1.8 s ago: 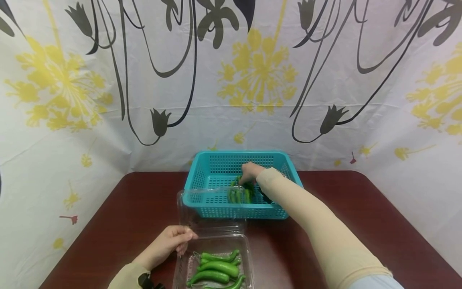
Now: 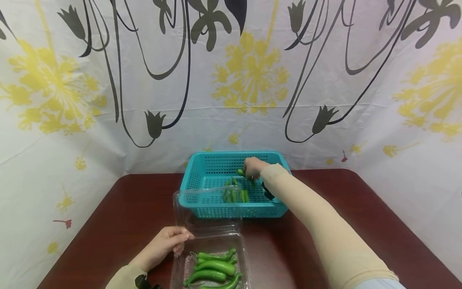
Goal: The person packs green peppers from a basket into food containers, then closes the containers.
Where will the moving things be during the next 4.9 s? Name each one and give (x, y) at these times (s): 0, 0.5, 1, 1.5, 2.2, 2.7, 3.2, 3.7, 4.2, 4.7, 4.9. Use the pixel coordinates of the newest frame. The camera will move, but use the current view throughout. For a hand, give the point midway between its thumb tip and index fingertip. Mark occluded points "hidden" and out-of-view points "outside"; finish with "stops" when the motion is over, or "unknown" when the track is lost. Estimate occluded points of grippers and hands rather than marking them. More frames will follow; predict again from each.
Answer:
plump green pepper: (246, 175) (252, 170) (258, 170) (260, 171) (258, 175) (245, 185) (233, 203) (214, 232) (212, 257) (210, 265) (210, 266)
right hand: (248, 174) (254, 168) (259, 167) (263, 169) (260, 172) (247, 182) (231, 200) (215, 232) (215, 257) (215, 265) (214, 266)

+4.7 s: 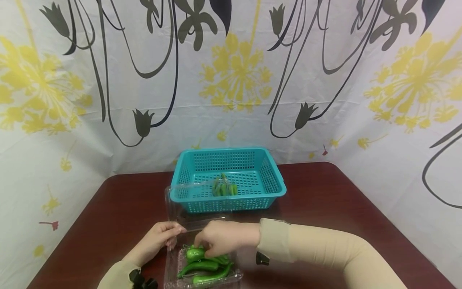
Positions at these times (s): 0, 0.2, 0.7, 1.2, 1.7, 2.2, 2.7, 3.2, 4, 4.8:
plump green pepper: (202, 255) (202, 257) (202, 262) (202, 265) (204, 270) stops
right hand: (207, 254) (206, 255) (207, 256) (205, 257) (226, 210) (239, 175) (237, 175) (233, 171) (237, 191) (238, 192)

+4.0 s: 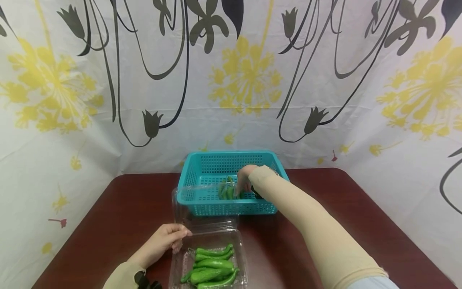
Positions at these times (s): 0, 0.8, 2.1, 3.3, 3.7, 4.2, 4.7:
stemmed green peppers: (240, 193) (242, 193) (251, 188) (259, 176) stops
right hand: (243, 195) (245, 195) (251, 187) (258, 176) (260, 177) (263, 173) (265, 175)

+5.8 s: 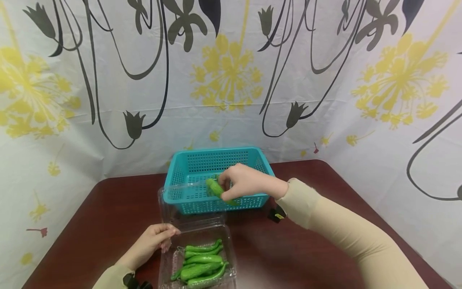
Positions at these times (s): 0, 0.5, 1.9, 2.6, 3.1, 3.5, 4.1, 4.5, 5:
stemmed green peppers: (220, 192) (204, 225) (197, 251) stops
right hand: (230, 195) (215, 228) (211, 251) (212, 252) (210, 250) (210, 212) (219, 161) (218, 152) (224, 157)

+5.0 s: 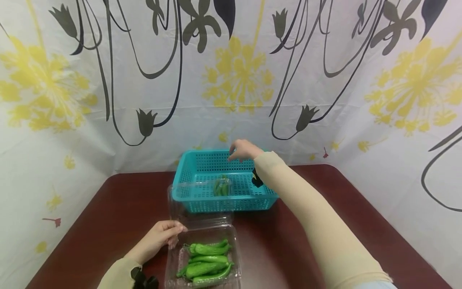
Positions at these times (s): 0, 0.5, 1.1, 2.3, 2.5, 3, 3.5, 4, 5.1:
bunch of slender green peppers: (222, 187) (222, 187) (222, 187) (221, 189) (221, 188) (224, 188) (238, 187) (240, 187) (243, 182)
right hand: (233, 158) (230, 167) (224, 169) (219, 183) (219, 182) (224, 186) (234, 177) stops

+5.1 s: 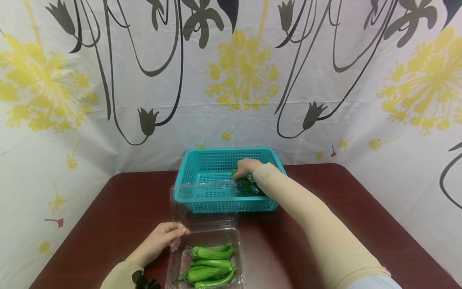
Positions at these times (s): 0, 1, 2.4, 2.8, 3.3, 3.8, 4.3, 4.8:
bunch of slender green peppers: (247, 184) (247, 180) (247, 178) (245, 180) (247, 185) (247, 185) (250, 176) (252, 170)
right hand: (240, 178) (244, 176) (242, 171) (242, 174) (246, 180) (248, 180) (248, 173) (251, 171)

